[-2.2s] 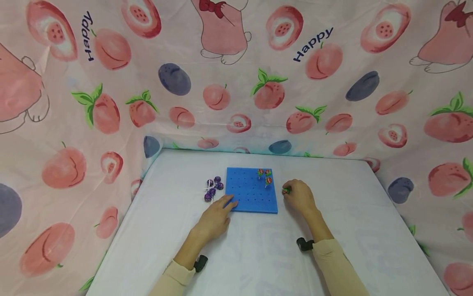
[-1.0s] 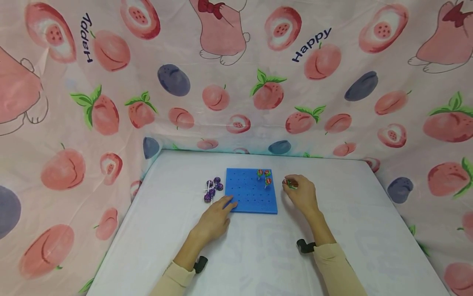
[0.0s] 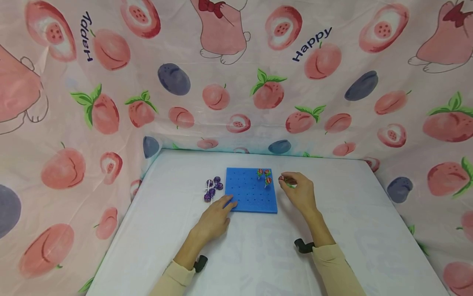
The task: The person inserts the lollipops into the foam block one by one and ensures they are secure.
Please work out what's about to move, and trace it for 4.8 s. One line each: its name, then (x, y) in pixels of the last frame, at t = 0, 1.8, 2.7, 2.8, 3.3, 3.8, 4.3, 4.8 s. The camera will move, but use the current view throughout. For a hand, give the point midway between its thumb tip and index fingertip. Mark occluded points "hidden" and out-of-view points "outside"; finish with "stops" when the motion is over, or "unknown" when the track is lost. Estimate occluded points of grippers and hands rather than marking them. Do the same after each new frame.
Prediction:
multicolored lollipop with green wrapper: (282, 178) (273, 176) (265, 174) (264, 175) (259, 175) stops
right hand: (282, 178) (273, 177) (265, 176) (264, 175) (258, 175) stops

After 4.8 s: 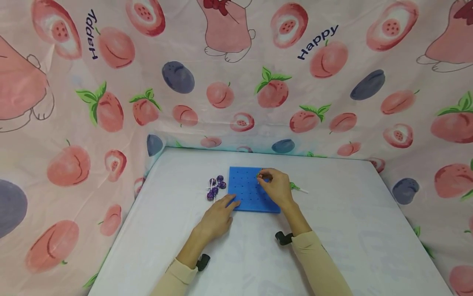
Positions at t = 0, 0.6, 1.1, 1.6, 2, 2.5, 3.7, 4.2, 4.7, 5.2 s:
multicolored lollipop with green wrapper: (292, 186) (292, 186) (292, 186) (292, 186) (292, 186) (292, 186) (292, 185) (292, 185) (294, 182) (293, 175)
right hand: (259, 176) (259, 177) (259, 178) (261, 176) (273, 174) (287, 180) (292, 184) (292, 184) (293, 180) (291, 175)

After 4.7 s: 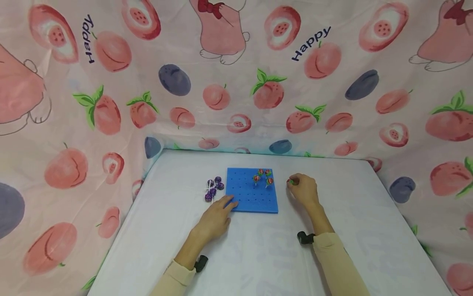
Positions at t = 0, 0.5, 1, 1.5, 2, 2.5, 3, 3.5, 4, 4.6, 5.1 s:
multicolored lollipop with green wrapper: (290, 182) (289, 175) (285, 176) (282, 178) (278, 181) (275, 181) (273, 183) (272, 183) (271, 185) stops
right hand: (290, 181) (288, 175) (285, 176) (283, 179) (280, 181) (277, 183) (275, 184) (274, 185) stops

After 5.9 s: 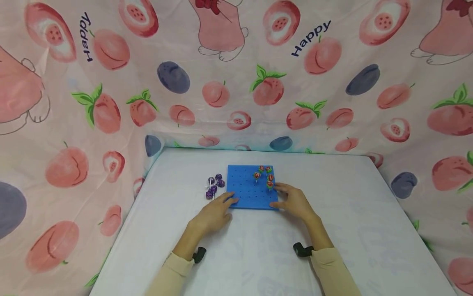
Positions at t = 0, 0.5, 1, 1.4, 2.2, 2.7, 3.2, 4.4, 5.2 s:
purple lollipop: (208, 195) hidden hidden hidden (208, 184) (211, 178) (214, 172) (231, 163) (232, 166)
left hand: (237, 206) (226, 183) (211, 184) (211, 185) (210, 184) (213, 179) (219, 173) (234, 164) (235, 167)

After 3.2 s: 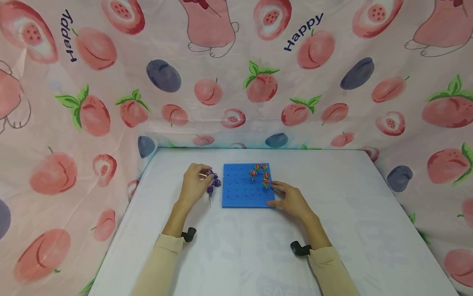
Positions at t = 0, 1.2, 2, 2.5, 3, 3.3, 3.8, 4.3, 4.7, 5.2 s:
purple lollipop: (209, 172) (226, 162) (227, 165) stops
left hand: (214, 172) (229, 163) (230, 166) (230, 168) (230, 168) (230, 167) (217, 167) (216, 174) stops

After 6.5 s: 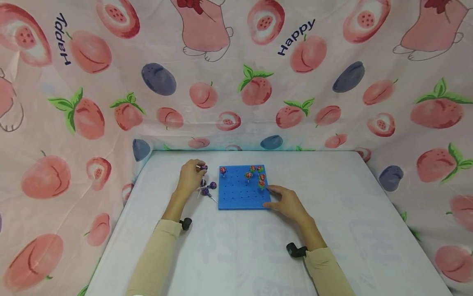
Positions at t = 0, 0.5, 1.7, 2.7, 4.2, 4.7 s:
purple lollipop: (204, 168) (204, 166) (213, 165) (222, 165) (231, 165) (232, 166)
left hand: (207, 167) (207, 166) (216, 166) (225, 166) (233, 165) (235, 167)

